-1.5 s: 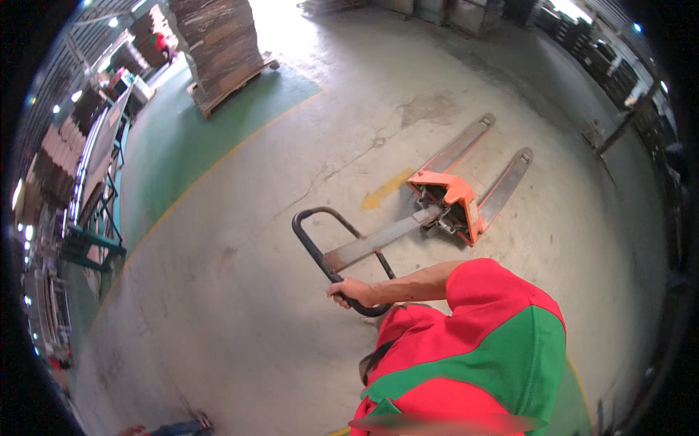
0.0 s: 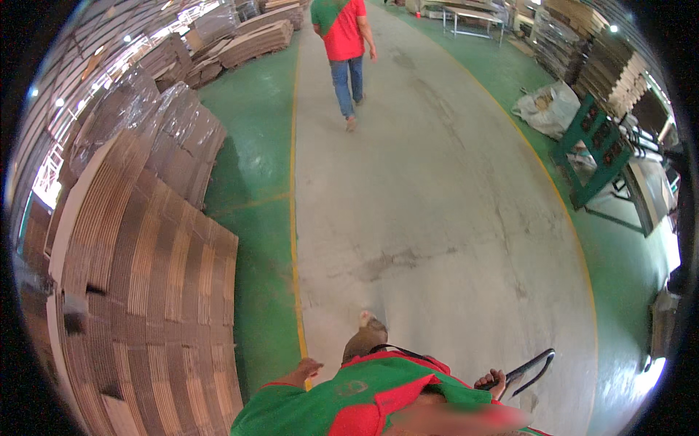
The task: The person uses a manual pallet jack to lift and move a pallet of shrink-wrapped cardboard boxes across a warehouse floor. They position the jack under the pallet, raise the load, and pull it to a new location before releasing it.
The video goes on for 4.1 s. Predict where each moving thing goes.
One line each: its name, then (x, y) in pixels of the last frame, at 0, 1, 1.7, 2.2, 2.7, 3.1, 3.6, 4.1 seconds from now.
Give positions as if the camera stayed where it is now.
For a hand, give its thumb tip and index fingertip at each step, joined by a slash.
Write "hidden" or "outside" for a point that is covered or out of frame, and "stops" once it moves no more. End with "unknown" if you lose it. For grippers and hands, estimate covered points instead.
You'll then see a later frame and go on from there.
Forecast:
orange manual pallet jack: (524, 373) (475, 162) (419, 76) (395, 47) (361, 33) (359, 26) (354, 18) (351, 15)
left hand: (320, 368)/(316, 372) (324, 196)/(318, 203) (331, 95)/(327, 98) (309, 92)/(307, 94) (313, 55)/(311, 58) (311, 52)/(309, 55) (309, 44)/(307, 46) (319, 28)/(317, 30)
right hand: (501, 369)/(491, 371) (450, 171)/(443, 173) (401, 85)/(396, 87) (383, 56)/(380, 58) (356, 35)/(355, 37) (355, 28)/(353, 29) (350, 20)/(349, 21) (348, 16)/(347, 17)

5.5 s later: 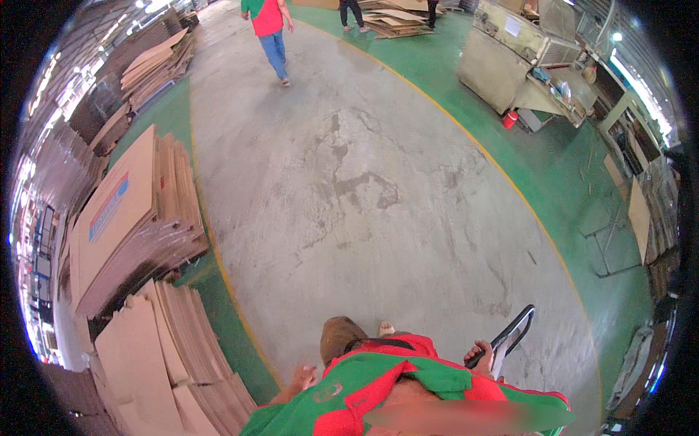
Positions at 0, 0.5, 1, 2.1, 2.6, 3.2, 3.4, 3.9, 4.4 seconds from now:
orange manual pallet jack: (507, 344) (437, 254) (359, 157) (263, 56) (250, 39) (241, 27) (241, 23) (237, 19) (239, 15)
left hand: (317, 371)/(315, 370) (274, 216)/(271, 216) (250, 177)/(250, 177) (221, 92)/(220, 96) (209, 87)/(208, 90) (218, 54)/(218, 56) (209, 62)/(208, 63) (213, 47)/(213, 48) (217, 41)/(216, 43)
right hand: (482, 340)/(478, 344) (415, 252)/(411, 256) (344, 155)/(341, 159) (262, 58)/(260, 60) (251, 42)/(250, 43) (241, 30)/(241, 31) (241, 26)/(240, 27) (238, 21)/(237, 23) (240, 18)/(239, 19)

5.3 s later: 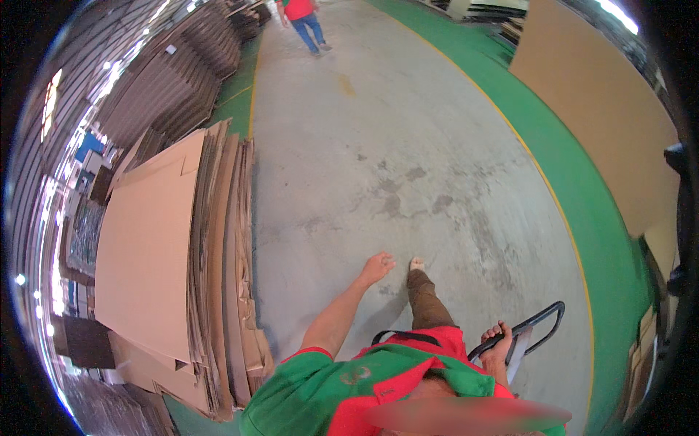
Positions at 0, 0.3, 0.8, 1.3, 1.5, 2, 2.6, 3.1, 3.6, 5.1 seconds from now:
orange manual pallet jack: (522, 342) (518, 243) (465, 133) (420, 69) (407, 53) (380, 35) (359, 17) (339, 10) (322, 4) outside
left hand: (393, 265)/(388, 260) (343, 278)/(343, 280) (328, 154)/(326, 160) (325, 98)/(324, 103) (309, 110)/(310, 110) (307, 56)/(306, 60) (295, 54)/(294, 57) (294, 35)/(294, 37) (291, 28)/(290, 30) (272, 23)/(273, 24)
right hand: (506, 322)/(501, 323) (493, 232)/(488, 234) (444, 135)/(442, 139) (401, 77)/(399, 80) (390, 62)/(387, 65) (366, 45)/(364, 48) (346, 27)/(345, 28) (329, 18)/(328, 19) (317, 10)/(316, 11) outside/(297, 0)

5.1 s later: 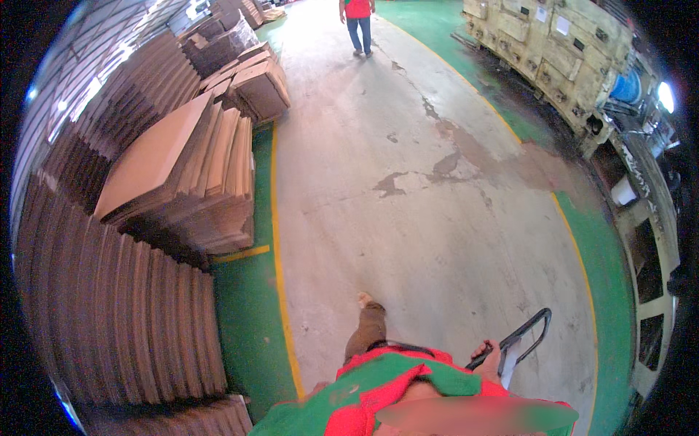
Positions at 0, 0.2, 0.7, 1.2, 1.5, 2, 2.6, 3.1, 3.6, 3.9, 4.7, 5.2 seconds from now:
orange manual pallet jack: (514, 349) (499, 301) (445, 174) (411, 97) (391, 71) (381, 44) (360, 28) (353, 20) (346, 12) (342, 9) (333, 8) (327, 7)
left hand: (336, 376)/(338, 377) (325, 300)/(324, 301) (322, 169)/(319, 172) (304, 150)/(304, 155) (319, 87)/(318, 91) (311, 84)/(309, 88) (316, 44)/(315, 47) (308, 48)/(307, 49) (304, 37)/(303, 39) (305, 25)/(304, 27) (297, 30)/(296, 31) (294, 27)/(293, 28)
right hand: (491, 343)/(487, 346) (472, 292)/(469, 296) (425, 168)/(422, 172) (397, 99)/(395, 101) (381, 74)/(379, 76) (373, 48)/(371, 49) (357, 29)/(356, 31) (349, 22)/(348, 23) (344, 13)/(343, 14) (340, 10)/(340, 10) (330, 9)/(330, 9) (325, 8)/(325, 9)

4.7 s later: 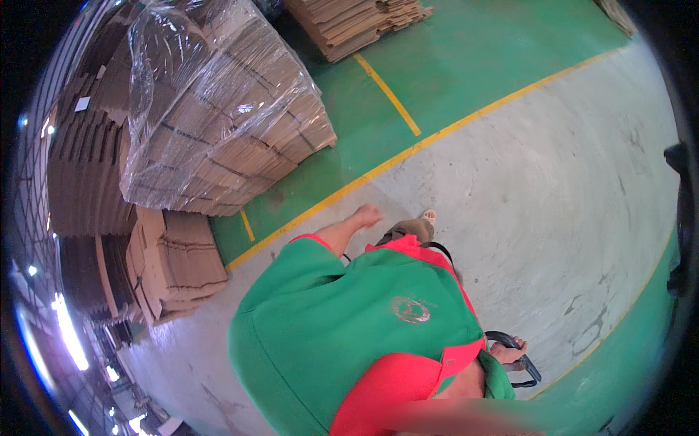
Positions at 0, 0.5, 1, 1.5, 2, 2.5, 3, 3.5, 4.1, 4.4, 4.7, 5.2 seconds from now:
orange manual pallet jack: (518, 363) (599, 275) (631, 213) (646, 165) (651, 129) (650, 106) (648, 84) hidden hidden hidden hidden hidden
left hand: (383, 218)/(375, 221) (457, 153)/(450, 153) (494, 99)/(486, 102) (529, 43)/(522, 44) (549, 40)/(543, 41) (584, 33)/(580, 32) (637, 63)/(638, 66) unknown
right hand: (528, 343)/(521, 346) (601, 258)/(598, 259) (629, 184)/(626, 184) (633, 140)/(630, 139) (640, 119)/(638, 119) (644, 103)/(642, 105) (650, 85)/(648, 87) unknown

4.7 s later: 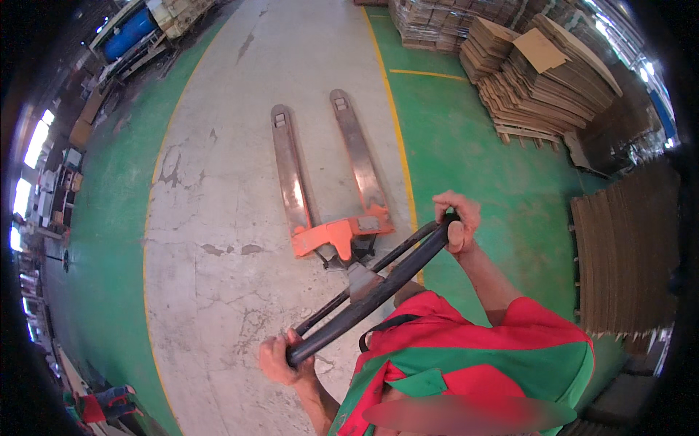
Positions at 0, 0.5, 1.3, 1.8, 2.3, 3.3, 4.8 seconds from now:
orange manual pallet jack: (340, 234) (334, 166) (245, 118) (220, 88) (228, 59) (241, 17) outside
left hand: (289, 332)/(279, 337) (254, 275)/(246, 284) (144, 154)/(141, 157) (137, 103)/(135, 107) (153, 65)/(152, 70) (205, 14)/(203, 15) outside
right hand: (450, 223)/(437, 201) (371, 125)/(362, 118) (226, 68)/(229, 68) (201, 50)/(206, 50) (207, 32)/(210, 32) outside outside

